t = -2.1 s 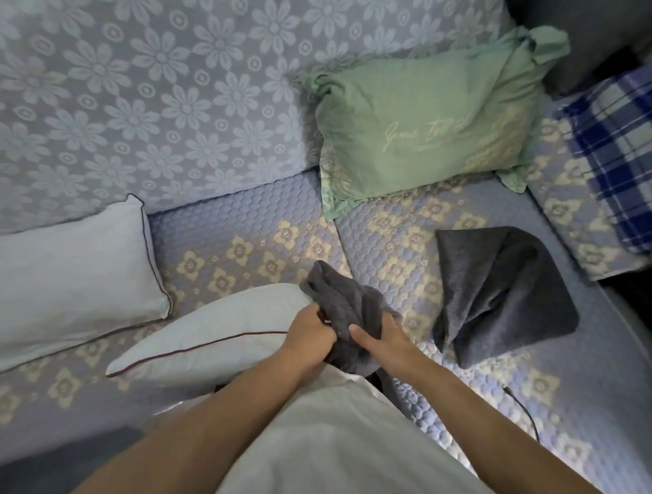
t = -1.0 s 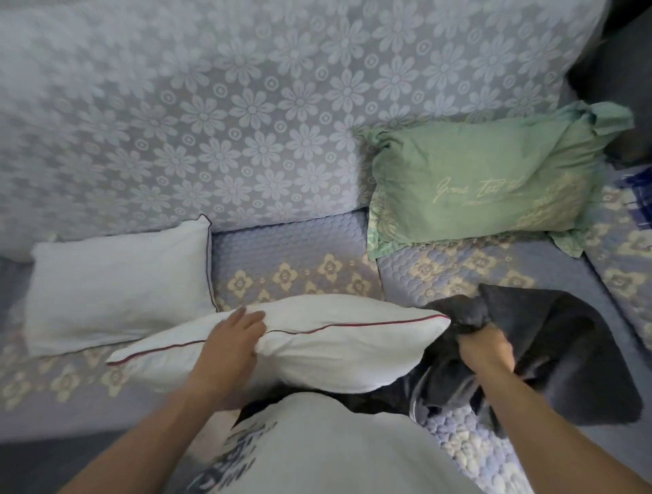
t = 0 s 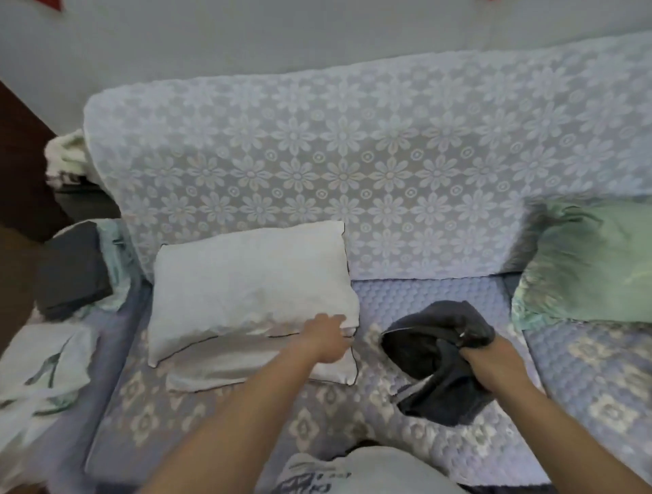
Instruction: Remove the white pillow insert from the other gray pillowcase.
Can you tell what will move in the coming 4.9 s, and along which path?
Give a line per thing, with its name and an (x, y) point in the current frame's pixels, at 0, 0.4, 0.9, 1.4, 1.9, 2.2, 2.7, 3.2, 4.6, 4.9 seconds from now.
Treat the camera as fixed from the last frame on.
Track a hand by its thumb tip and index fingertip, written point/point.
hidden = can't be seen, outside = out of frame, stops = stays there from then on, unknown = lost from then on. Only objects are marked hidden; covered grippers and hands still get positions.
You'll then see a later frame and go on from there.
gray zippered pillowcase: (440, 359) (518, 369) outside outside outside outside outside outside outside outside
left hand: (347, 338)/(341, 317) (478, 380)/(462, 317) outside outside outside outside outside outside outside (616, 364)/outside
right hand: (458, 347)/(462, 342) (543, 360)/(550, 283) outside outside outside outside outside outside outside outside

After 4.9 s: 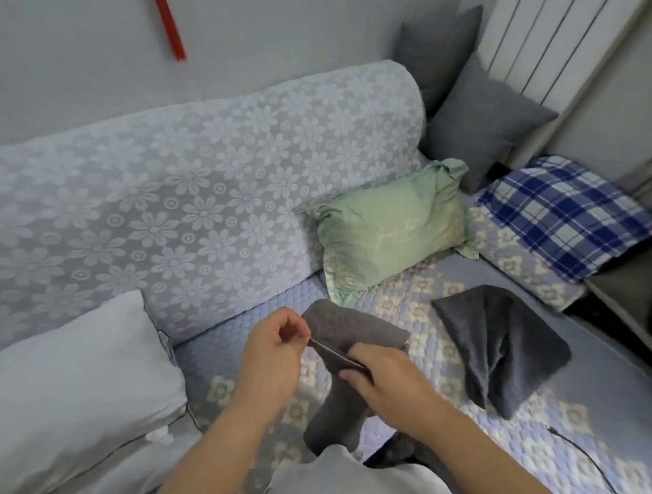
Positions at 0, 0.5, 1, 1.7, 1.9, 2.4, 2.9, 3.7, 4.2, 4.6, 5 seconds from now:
gray zippered pillowcase: (344, 372) (295, 373) (291, 370) (267, 425) (280, 422) (297, 446) outside (308, 488) outside outside outside
left hand: (302, 337)/(310, 338) (264, 332)/(265, 326) (249, 325)/(248, 316) (264, 396)/(256, 363) (265, 408)/(260, 379) (283, 416)/(279, 379) (278, 471)/(271, 467) (268, 479)/(263, 478) (244, 480)/outside (229, 475)/(239, 468) (224, 474)/(247, 465)
right hand: (341, 368)/(355, 375) (307, 327)/(296, 327) (284, 331)/(281, 332) (263, 366)/(273, 366) (262, 369)/(275, 372) (286, 365)/(283, 380) (276, 451)/(292, 463) (353, 437)/(358, 445) (336, 428)/(333, 432) (293, 434)/(293, 440) (249, 457)/(250, 465)

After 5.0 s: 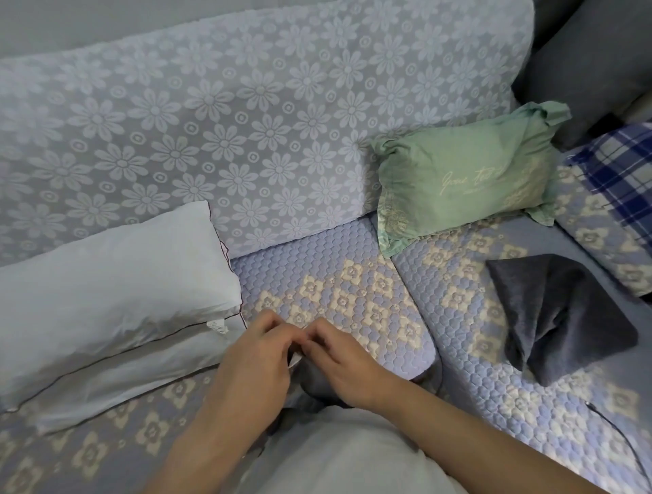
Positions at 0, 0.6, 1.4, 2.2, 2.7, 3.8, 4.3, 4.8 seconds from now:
gray zippered pillowcase: (311, 382) (311, 365) (282, 366) (247, 334) (332, 330) (350, 384) (350, 387) (342, 385)
left hand: (284, 345)/(304, 343) (283, 335)/(313, 333) (250, 310)/(279, 317) (161, 276)/(195, 289) (254, 320)/(245, 311) (343, 384)/(336, 398) (336, 380)/(331, 388) (325, 384)/(325, 389)
right hand: (303, 341)/(303, 347) (321, 383)/(311, 388) (299, 344)/(310, 341) (315, 300)/(292, 295) (310, 281)/(305, 283) (349, 392)/(358, 402) (359, 378)/(366, 387) (352, 373)/(360, 380)

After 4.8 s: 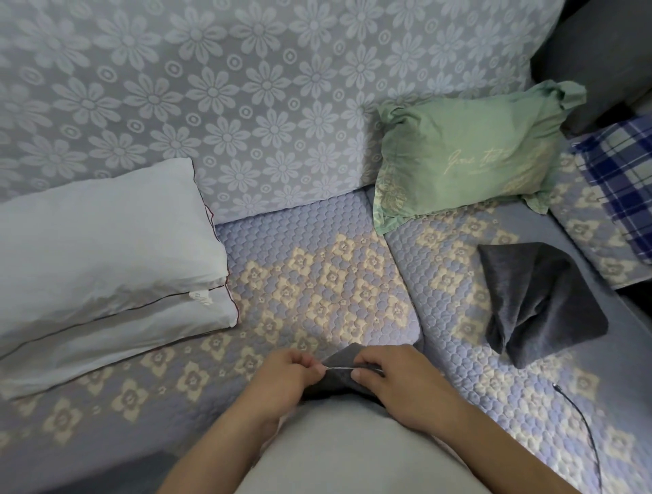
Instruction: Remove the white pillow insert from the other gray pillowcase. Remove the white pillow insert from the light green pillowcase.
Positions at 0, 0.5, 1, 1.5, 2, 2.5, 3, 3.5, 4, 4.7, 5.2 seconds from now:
gray zippered pillowcase: (341, 377) (361, 334) (462, 298) (575, 279) stops
light green pillowcase: (471, 153) (471, 153) (471, 153) (471, 153) (471, 153) (487, 171) (448, 241) (405, 290) (416, 269) (451, 262) (415, 243)
left hand: (321, 372)/(321, 378) (240, 334)/(240, 338) (382, 295)/(384, 300) (474, 227)/(475, 233) (425, 205)/(426, 212) (409, 233)/(414, 237) (379, 255)/(364, 256) (377, 329)/(369, 325) (465, 241)/(446, 227) (461, 233)/(461, 243) (440, 245)/(447, 239)
right hand: (353, 365)/(360, 372) (394, 306)/(390, 313) (546, 239)/(530, 233) outside/(647, 213) (489, 149)/(480, 142) (460, 176)/(453, 170) (458, 277)/(441, 273) (492, 284)/(504, 281) (511, 268)/(504, 258) (496, 247)/(493, 235) (498, 259)/(485, 241)

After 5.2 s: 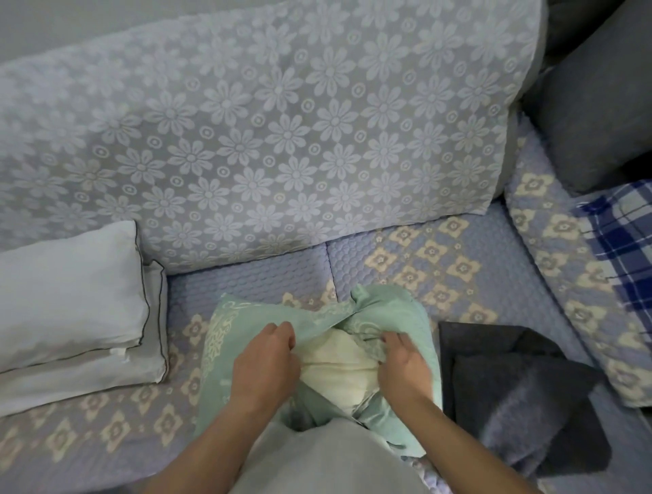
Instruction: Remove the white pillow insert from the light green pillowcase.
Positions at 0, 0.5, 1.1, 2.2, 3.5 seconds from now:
light green pillowcase: (306, 331) (318, 333) (304, 328) (387, 404) (366, 293)
cream-white pillow insert: (338, 369) (361, 374) (342, 359) (312, 358) (305, 335)
left hand: (283, 354)/(288, 350) (334, 390)/(356, 364) (334, 358)/(328, 351) (336, 344)/(320, 274) (265, 296)/(240, 265)
right hand: (394, 365)/(385, 338) (397, 347)/(380, 346) (353, 339)/(346, 340) (355, 348)/(342, 331) (360, 330)/(352, 326)

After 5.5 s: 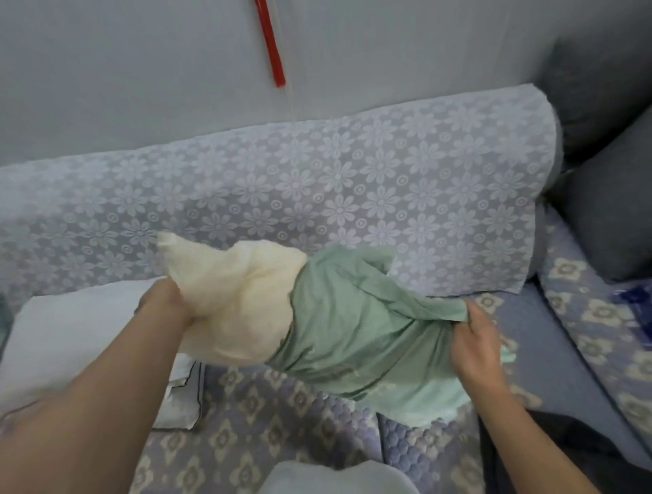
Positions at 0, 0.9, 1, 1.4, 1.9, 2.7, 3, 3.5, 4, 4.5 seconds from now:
light green pillowcase: (372, 331) (373, 401) (374, 400) (382, 371) (390, 370) (479, 420) (414, 393) (377, 389) (382, 397) (390, 363)
cream-white pillow insert: (250, 300) (266, 356) (267, 356) (275, 352) (261, 367) (323, 395) (299, 404) (268, 416) (245, 436) (250, 396)
left hand: (174, 288)/(163, 290) (322, 347)/(320, 362) (327, 351)/(330, 363) (362, 390)/(384, 377) (345, 405)/(340, 366) (318, 424)/(337, 410) (314, 378)/(317, 366) (282, 379)/(280, 382) (234, 391)/(234, 393) (214, 339)/(216, 344)
right hand: (461, 320)/(442, 312) (414, 402)/(420, 416) (429, 400)/(429, 413) (361, 422)/(355, 383) (381, 391)/(399, 416) (521, 399)/(522, 403) (435, 398)/(442, 372) (443, 412)/(461, 362) (513, 376)/(515, 374) (554, 397)/(571, 400)

